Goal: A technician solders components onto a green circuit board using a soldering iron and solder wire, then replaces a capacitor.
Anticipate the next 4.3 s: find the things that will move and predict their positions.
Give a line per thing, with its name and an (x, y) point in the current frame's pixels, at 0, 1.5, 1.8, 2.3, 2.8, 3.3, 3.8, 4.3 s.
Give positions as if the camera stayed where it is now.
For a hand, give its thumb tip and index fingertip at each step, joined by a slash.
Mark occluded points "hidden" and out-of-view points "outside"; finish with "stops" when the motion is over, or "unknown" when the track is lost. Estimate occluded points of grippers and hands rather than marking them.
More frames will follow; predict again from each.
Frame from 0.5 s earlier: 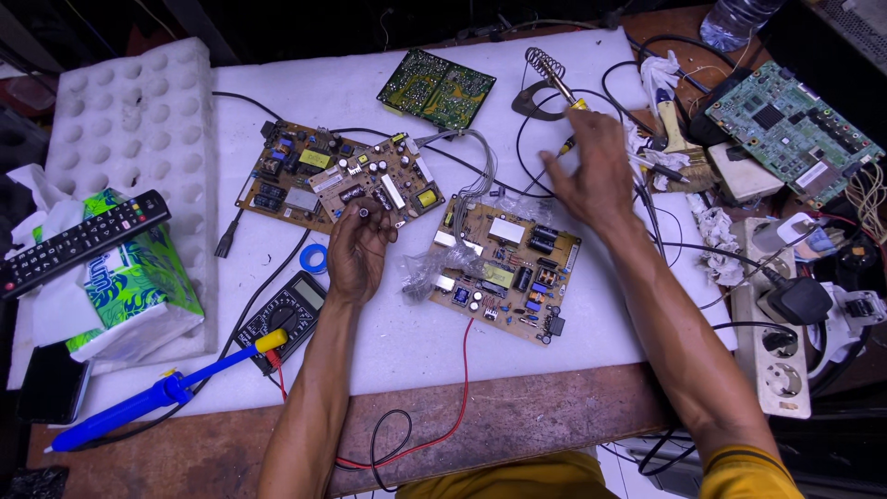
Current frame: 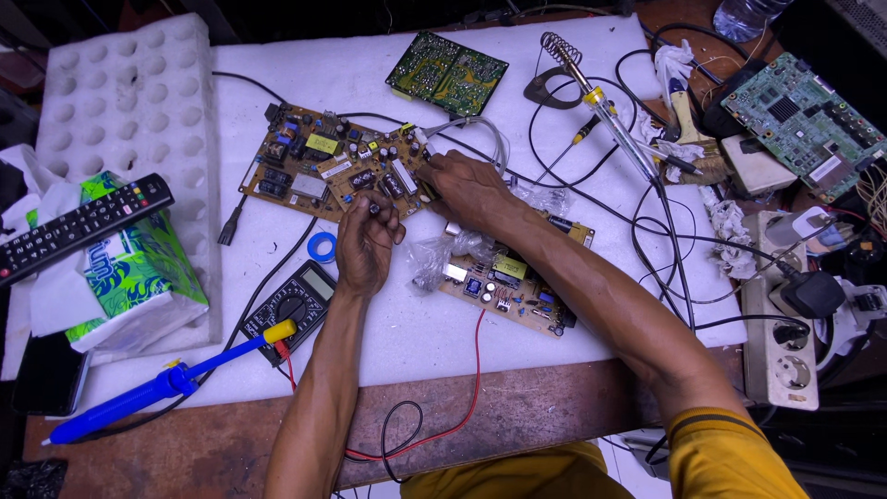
small black cylindrical capacitor: (374, 208) (473, 236) stops
small brown power supply board with yellow transformer and silver heatsinks: (378, 176) (325, 159) stops
left hand: (365, 202)/(384, 205) (477, 246)/(461, 230) (480, 246)/(472, 231) (481, 249)/(474, 236) (482, 248)/(474, 235) (466, 236)/(468, 233) stops
right hand: (433, 210)/(424, 180) (485, 239)/(476, 224) (485, 241)/(475, 231) (487, 242)/(479, 233) (488, 244)/(481, 236) stops

